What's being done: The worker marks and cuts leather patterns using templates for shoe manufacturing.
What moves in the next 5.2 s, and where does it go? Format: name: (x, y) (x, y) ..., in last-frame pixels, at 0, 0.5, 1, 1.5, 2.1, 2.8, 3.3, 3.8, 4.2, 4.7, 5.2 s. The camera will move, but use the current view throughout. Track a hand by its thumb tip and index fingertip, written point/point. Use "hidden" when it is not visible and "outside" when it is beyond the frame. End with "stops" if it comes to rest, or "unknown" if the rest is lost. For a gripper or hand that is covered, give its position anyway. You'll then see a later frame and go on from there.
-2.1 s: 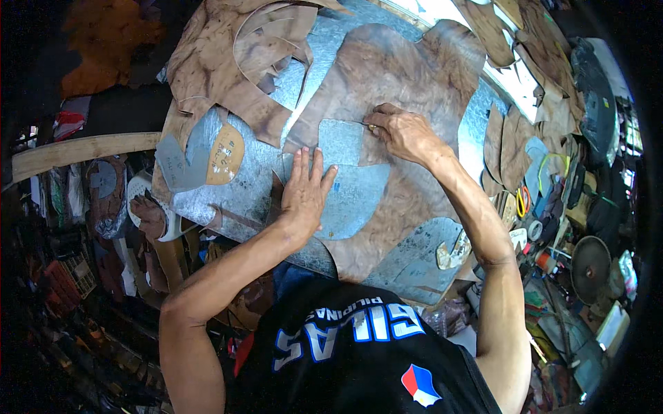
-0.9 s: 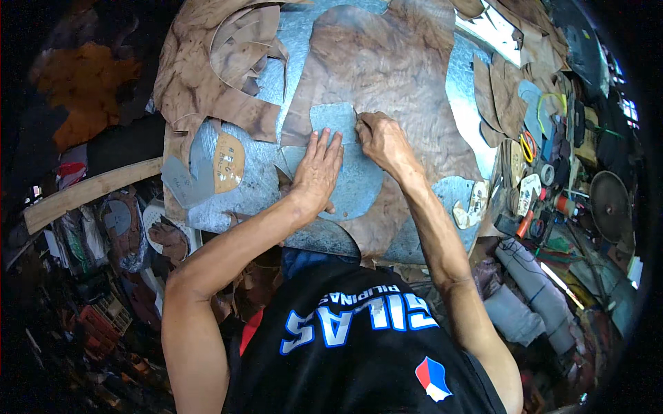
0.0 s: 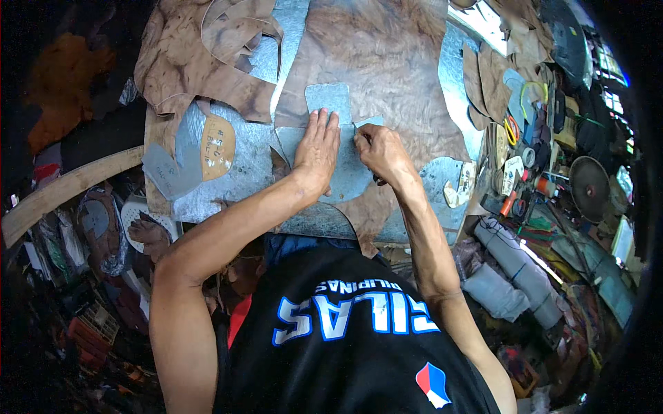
leather cutting knife: (358, 135) (366, 121) (390, 113) (391, 113) (383, 129) (379, 148) (366, 201) (346, 216) (382, 189) (395, 167) (434, 191)
large metal shoe template: (341, 150) (341, 150) (341, 150) (341, 150) (341, 150) (341, 150) (341, 150) (341, 150) (341, 150) (346, 154) (429, 158)
right hand: (361, 135)/(363, 137) (376, 123)/(365, 116) (396, 115)/(388, 109) (400, 115)/(392, 109) (384, 135)/(387, 123) (381, 154)/(384, 144) (366, 199)/(372, 190) (349, 211)/(352, 205) (380, 191)/(380, 183) (384, 168)/(387, 168) (425, 181)/(420, 189)

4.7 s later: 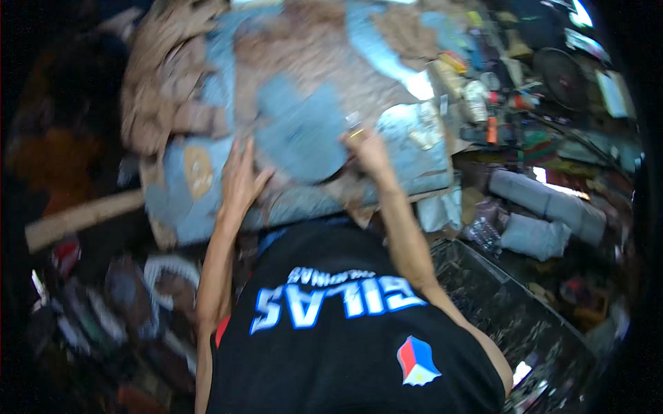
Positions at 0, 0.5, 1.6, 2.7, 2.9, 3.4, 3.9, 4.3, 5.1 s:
leather cutting knife: (355, 132) (404, 141) (351, 138) (400, 50) (409, 36) (396, 105) (402, 119) (407, 160) (443, 66)
large metal shoe template: (300, 132) (375, 108) (400, 91) stops
cut brown leather shoe upper: hidden (294, 144) (257, 112) (345, 67) (340, 76) (329, 79) (323, 103) (318, 138) (326, 136)
cut brown leather shoe upper: (408, 34) (408, 34) (408, 34) (416, 30) (407, 17) (367, 61) (366, 82) (368, 123) (421, 34)
large brown leather hide: (306, 50) (306, 50) (329, 40) (289, 61) stops
left hand: (268, 170)/(249, 138) (257, 146)/(230, 129) (223, 83)/(209, 89) (305, 77)/(284, 73) (308, 96)/(284, 88) (314, 103)/(282, 96) (315, 134)/(280, 120) (309, 178)/(281, 163) (305, 179)/(276, 165)
right hand: (345, 136)/(350, 138) (391, 135)/(392, 146) (336, 139)/(342, 151) (399, 52)/(401, 55) (405, 41)/(407, 39) (384, 103)/(384, 100) (388, 116)/(390, 114) (393, 159)/(394, 158) (435, 61)/(436, 59)

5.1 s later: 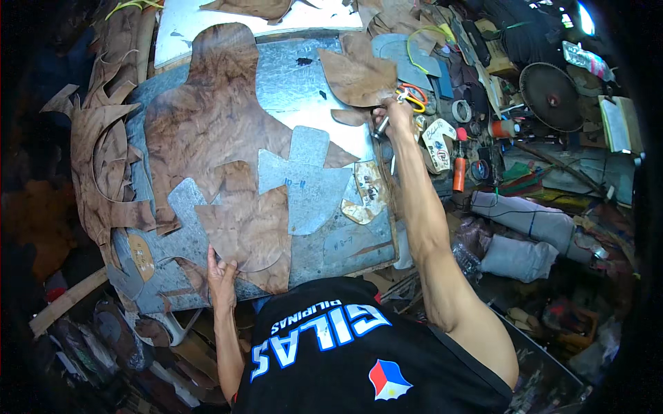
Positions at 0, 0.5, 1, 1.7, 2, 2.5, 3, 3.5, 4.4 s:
leather cutting knife: (394, 106) (402, 104) (310, 233) (370, 134) (406, 70) (352, 188) (379, 193) (423, 202) (359, 262)
large metal shoe template: (308, 184) (308, 184) (308, 184) (308, 184) (308, 184) (308, 184) (303, 177) (305, 164) (305, 164)
cut brown leather shoe upper: (243, 226) (239, 229) (239, 234) (315, 155) (356, 75) (359, 88) (359, 88) (359, 88) hidden
worn white curved template: (366, 194) (366, 194) (366, 194) (366, 194) (366, 194) (366, 194) (360, 192) (376, 201) (269, 153)
small grey metal template: (350, 245) (350, 245) (350, 245) (350, 245) (350, 245) (350, 245) (350, 245) (350, 245) (343, 259)
left hand: (235, 262)/(210, 244) (231, 265)/(208, 249) (237, 256)/(217, 238) (258, 270)/(244, 251) (252, 276)/(244, 261) (248, 262)/(238, 249) (296, 203)/(287, 159) (295, 254)/(287, 221) (261, 292)/(258, 275)
right hand: (382, 100)/(385, 97) (385, 103)/(386, 100) (293, 241)/(295, 238) (353, 139)/(355, 126) (400, 61)/(398, 66) (344, 192)/(355, 171) (362, 200)/(387, 179) (401, 196)/(402, 191) (352, 262)/(359, 236)

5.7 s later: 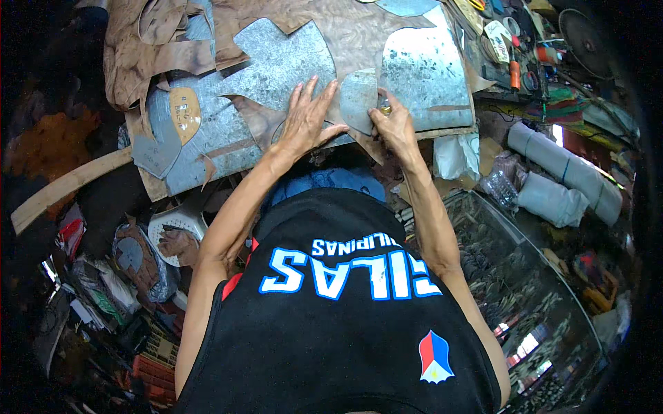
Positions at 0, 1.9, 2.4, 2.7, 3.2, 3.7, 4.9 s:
leather cutting knife: (384, 107) (403, 127) (406, 128) (407, 128) (406, 128) (419, 126) (377, 99)
small grey metal template: (357, 100) (400, 85) (403, 87) (404, 87) (406, 86) (409, 88) (405, 94)
left hand: (344, 127)/(336, 82) (369, 121)/(369, 98) (365, 122)/(368, 100) (366, 123)/(368, 102) (367, 121)/(368, 102) (376, 111)/(380, 101) (437, 134)/(408, 101)
right hand: (371, 110)/(376, 94) (394, 124)/(401, 104) (399, 124)/(400, 107) (400, 124)/(400, 108) (399, 122)/(400, 107) (410, 121)/(410, 117) (374, 97)/(377, 91)

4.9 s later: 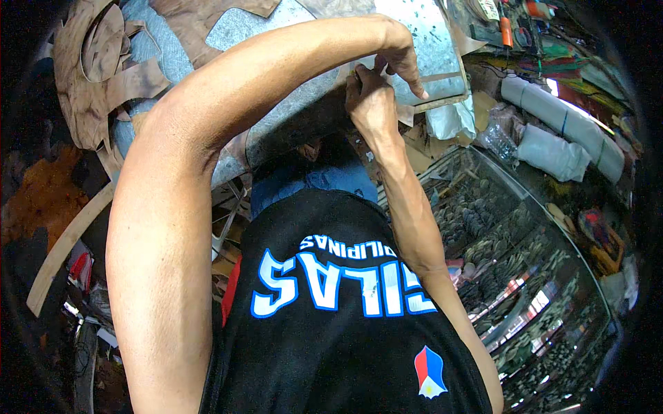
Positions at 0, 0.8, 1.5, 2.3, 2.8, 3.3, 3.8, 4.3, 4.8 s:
leather cutting knife: (355, 77) (361, 97) (374, 113) (380, 111) (388, 110) (397, 114) (358, 54) (351, 53) (352, 47)
left hand: (427, 110)/(392, 72) (425, 108)/(384, 83) (379, 89)/(369, 77) (364, 89)/(380, 61) (363, 90)/(377, 61) (362, 82)/(371, 64) (371, 93)/(363, 81) stops
right hand: (351, 75)/(354, 66) (354, 95)/(355, 84) (371, 113)/(370, 100) (382, 114)/(375, 99) (395, 115)/(386, 104) (412, 119)/(401, 107) (373, 51)/(359, 45) (361, 45)/(348, 47) (363, 39)/(351, 38)

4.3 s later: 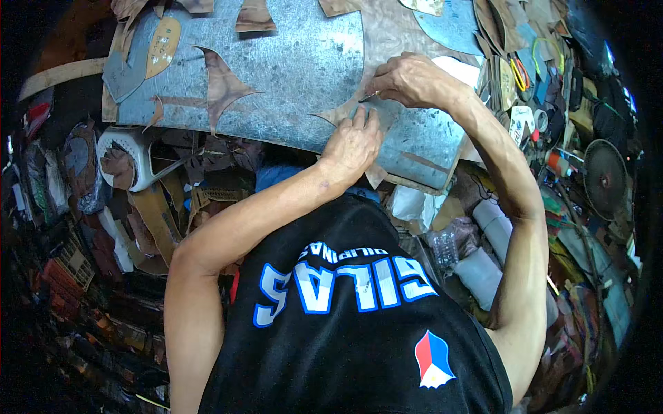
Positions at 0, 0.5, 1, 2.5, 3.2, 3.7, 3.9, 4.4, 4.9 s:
leather cutting knife: (371, 95) (376, 92) (382, 90) (403, 99) (400, 128) (394, 126) (383, 139) (349, 172) (346, 176)
left hand: (366, 142)/(366, 130) (363, 141)/(365, 129) (364, 141)/(366, 131) (360, 136)/(369, 125) (349, 135)/(375, 117) (354, 138)/(383, 116) (354, 138)/(380, 117) (359, 136)/(386, 130) (358, 137)/(386, 129)
right hand: (384, 96)/(372, 89) (390, 91)/(381, 84) (393, 90)/(385, 83) (413, 105)/(407, 96) (399, 129)/(408, 119) (394, 124)/(403, 117) (381, 139)/(389, 134) (349, 172)/(360, 167) (346, 175)/(357, 171)

